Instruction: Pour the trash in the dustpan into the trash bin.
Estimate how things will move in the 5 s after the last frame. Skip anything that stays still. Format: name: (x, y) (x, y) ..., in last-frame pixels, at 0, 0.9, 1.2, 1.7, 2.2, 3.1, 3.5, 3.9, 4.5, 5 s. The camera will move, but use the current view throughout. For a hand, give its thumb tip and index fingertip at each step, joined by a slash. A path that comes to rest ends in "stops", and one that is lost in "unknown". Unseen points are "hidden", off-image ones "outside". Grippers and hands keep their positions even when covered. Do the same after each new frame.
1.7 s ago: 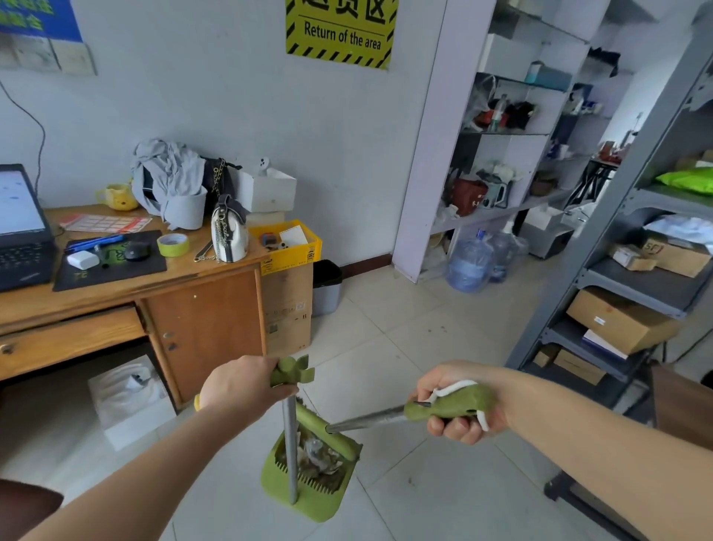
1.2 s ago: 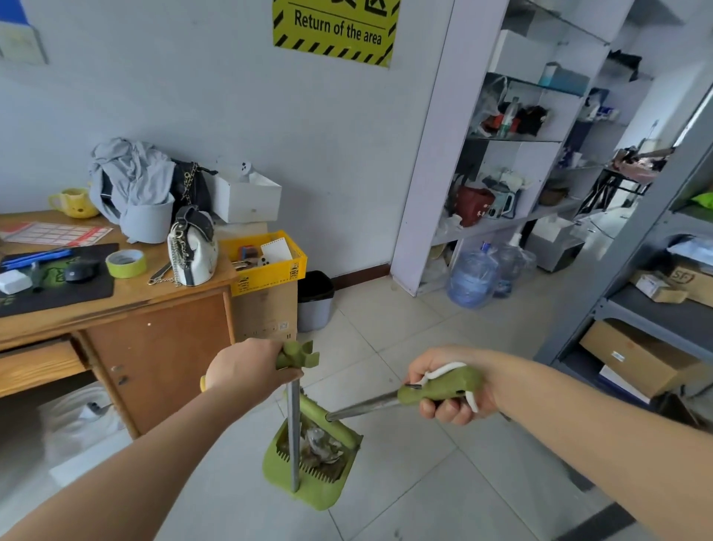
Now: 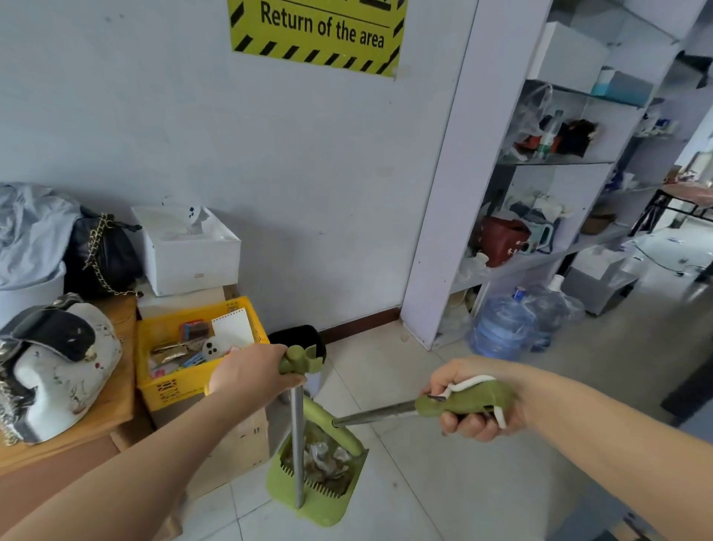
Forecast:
green long-handled dustpan: (299, 463) (372, 336) (366, 307) (359, 272) (371, 250) (363, 237) (366, 236) (373, 242) (375, 239) (376, 229)
green broom with white hanging loop: (384, 413) (431, 291) (418, 264) (406, 233) (410, 219) (410, 218) (409, 216) (414, 220) stops
clump of crumpled paper trash: (324, 461) (402, 317) (392, 285) (384, 251) (395, 233) (383, 229) (379, 227) (385, 233) hidden hidden
left hand: (305, 370)/(285, 371) (355, 271)/(341, 276) (348, 251)/(335, 254) (353, 229)/(338, 229) (375, 224)/(361, 221) (391, 247)/(385, 247) (393, 250)/(389, 250) (396, 254)/(395, 255) (397, 253)/(397, 253) (398, 242)/(396, 246)
right hand: (433, 399)/(429, 405) (465, 278)/(457, 281) (447, 250)/(437, 255) (430, 218)/(419, 228) (424, 211)/(420, 214) (419, 215)/(417, 219) (419, 214)/(416, 217) (425, 218)/(422, 222) (428, 220)/(419, 227) (427, 219)/(417, 226)

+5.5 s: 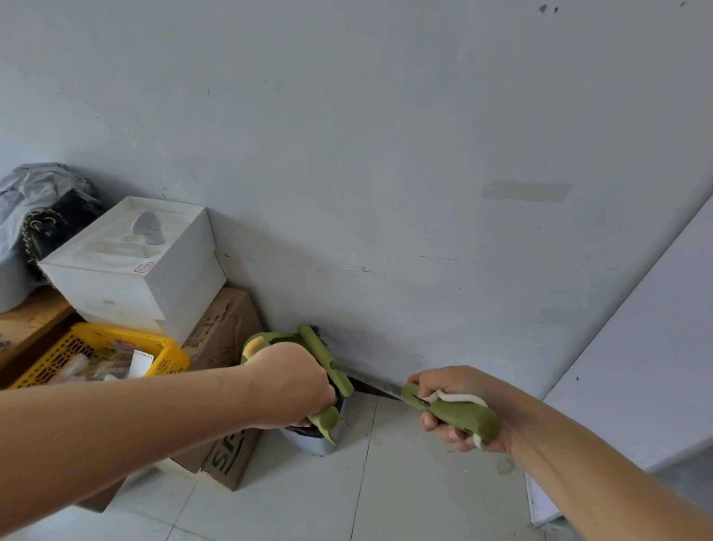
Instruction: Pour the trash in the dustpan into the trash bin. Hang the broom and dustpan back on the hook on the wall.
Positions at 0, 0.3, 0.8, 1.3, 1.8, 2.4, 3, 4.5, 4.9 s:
green long-handled dustpan: (262, 347) (317, 398) (248, 396) (274, 389) (325, 370) (348, 345) (409, 291) (508, 112) (494, 104)
green broom with white hanging loop: (381, 385) (383, 384) (360, 358) (272, 291) (339, 266) (360, 238) (445, 201) (554, 55) (545, 50)
left hand: (317, 400)/(307, 395) (318, 395)/(304, 379) (286, 330)/(258, 310) (295, 337)/(255, 315) (347, 336)/(314, 307) (372, 322)/(337, 288) (423, 285)/(395, 255) outside outside
right hand: (418, 395)/(409, 391) (420, 392)/(411, 388) (400, 312)/(365, 348) (177, 78)/(272, 219) (270, 148)/(317, 202) (323, 111)/(357, 151) (416, 109)/(443, 128) (518, 37)/(532, 46) (512, 40)/(521, 50)

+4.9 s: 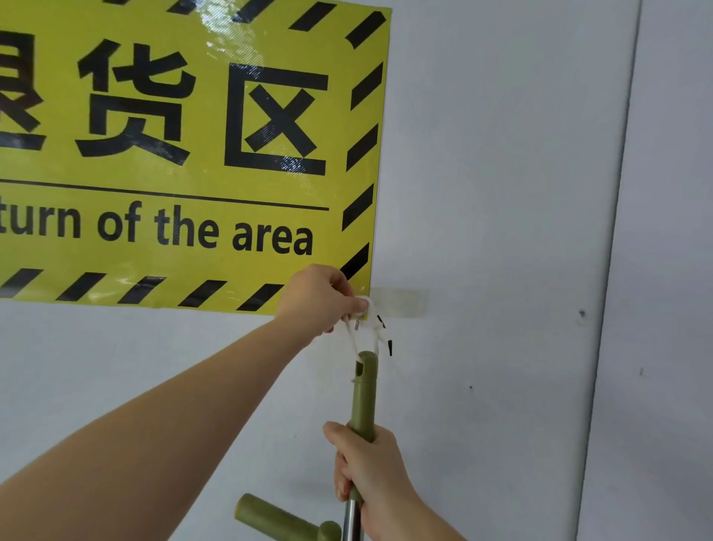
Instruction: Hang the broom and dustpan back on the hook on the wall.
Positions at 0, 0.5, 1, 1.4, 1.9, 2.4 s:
green long-handled dustpan: (306, 529) (308, 524) (302, 537) outside outside outside
green broom with white hanging loop: (360, 446) (356, 446) (348, 460) (341, 482) (340, 495) (344, 505)
left hand: (366, 301)/(350, 302) (361, 296)/(351, 302) (349, 327)/(347, 331) (352, 337)/(346, 333) (350, 351)/(337, 360) (358, 374)/(336, 398)
right hand: (324, 429)/(335, 445) (323, 429)/(330, 444) (315, 444)/(325, 462) (310, 463)/(317, 481) (306, 465)/(313, 487) (303, 480)/(322, 491)

